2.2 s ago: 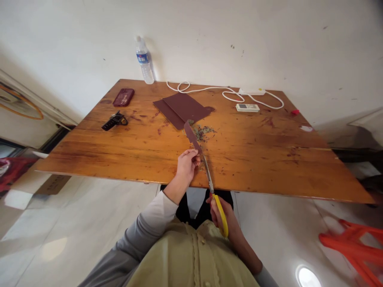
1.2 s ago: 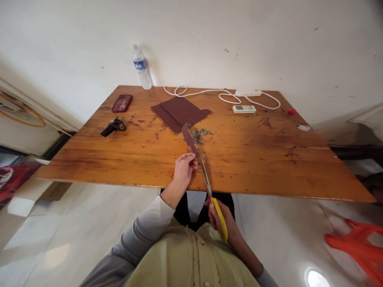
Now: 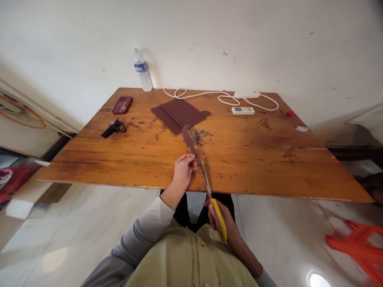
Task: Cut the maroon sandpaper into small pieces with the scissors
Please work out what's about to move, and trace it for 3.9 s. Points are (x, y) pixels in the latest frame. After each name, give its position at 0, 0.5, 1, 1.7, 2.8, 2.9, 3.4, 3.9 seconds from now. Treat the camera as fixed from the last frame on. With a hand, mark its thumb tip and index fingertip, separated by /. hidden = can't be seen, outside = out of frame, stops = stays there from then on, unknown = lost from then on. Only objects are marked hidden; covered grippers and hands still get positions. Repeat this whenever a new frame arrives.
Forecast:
scissors with red and yellow handles: (211, 198) (211, 198) (210, 199) (210, 198) (211, 199) (211, 199) (212, 196) (207, 208)
narrow maroon sandpaper strip: (189, 142) (190, 142) (189, 143) (189, 143) (191, 149) (190, 149) (190, 157) (187, 162)
left hand: (196, 156)/(193, 158) (196, 156)/(194, 158) (196, 156)/(193, 158) (195, 157)/(192, 158) (195, 159)/(192, 160) (194, 158)/(191, 158) (197, 170)/(193, 172) (193, 175)/(189, 175)
right hand: (205, 202)/(208, 212) (205, 204)/(208, 214) (205, 204)/(207, 213) (206, 202)/(204, 210) (217, 201)/(202, 209) (216, 201)/(202, 210) (203, 201)/(203, 205) (202, 211)/(198, 216)

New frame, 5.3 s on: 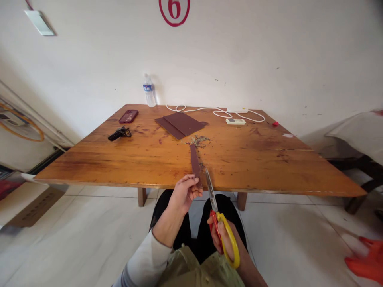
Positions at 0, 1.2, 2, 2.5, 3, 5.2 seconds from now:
scissors with red and yellow handles: (217, 214) (218, 210) (220, 209) (223, 209) (224, 207) (219, 208)
narrow maroon sandpaper strip: (195, 163) (196, 151) (198, 150) (198, 147) (198, 150) (198, 152)
left hand: (201, 180)/(196, 180) (203, 163)/(198, 155) (203, 165)/(202, 154) (204, 166)/(202, 155) (203, 164)/(201, 154) (202, 163)/(200, 157)
right hand: (219, 218)/(208, 224) (219, 217)/(210, 221) (221, 217)/(213, 221) (224, 215)/(216, 220) (226, 214)/(218, 217) (216, 213)/(212, 217)

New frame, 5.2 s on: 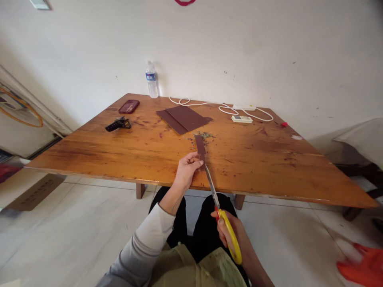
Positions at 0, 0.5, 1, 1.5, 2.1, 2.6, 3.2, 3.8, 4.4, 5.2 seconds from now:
scissors with red and yellow handles: (219, 210) (221, 209) (222, 208) (224, 208) (227, 208) (225, 209) (219, 209) (218, 210) (221, 209) (225, 208)

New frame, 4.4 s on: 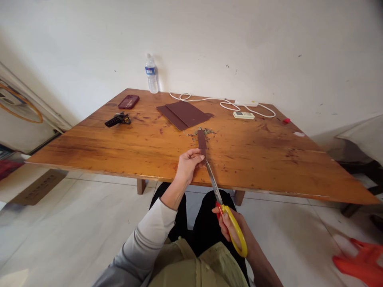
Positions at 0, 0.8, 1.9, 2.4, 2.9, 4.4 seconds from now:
right hand: (221, 210)/(213, 215) (222, 209)/(219, 213) (213, 210)/(210, 212) (210, 210)/(210, 215) (211, 210)/(212, 219) (219, 213)/(215, 212)

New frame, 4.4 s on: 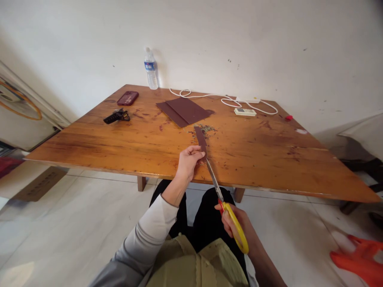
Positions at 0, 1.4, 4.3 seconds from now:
scissors with red and yellow handles: (223, 203) (225, 203) (219, 126)
narrow maroon sandpaper strip: (201, 140) (202, 141) (205, 107)
left hand: (207, 154)/(201, 150) (207, 154)/(203, 151) (209, 106)/(203, 107)
right hand: (219, 211)/(215, 210) (221, 209)/(222, 216) (219, 118)/(211, 132)

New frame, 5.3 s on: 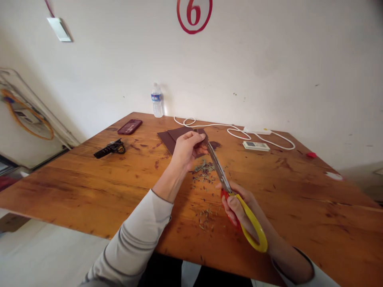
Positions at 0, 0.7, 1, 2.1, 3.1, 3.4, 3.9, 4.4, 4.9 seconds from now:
right hand: (223, 195)/(216, 191) (220, 193)/(215, 191) (221, 193)/(216, 193) (216, 192)/(226, 204) (220, 191)/(232, 209) (221, 191)/(226, 209) (222, 190)/(227, 207) stops

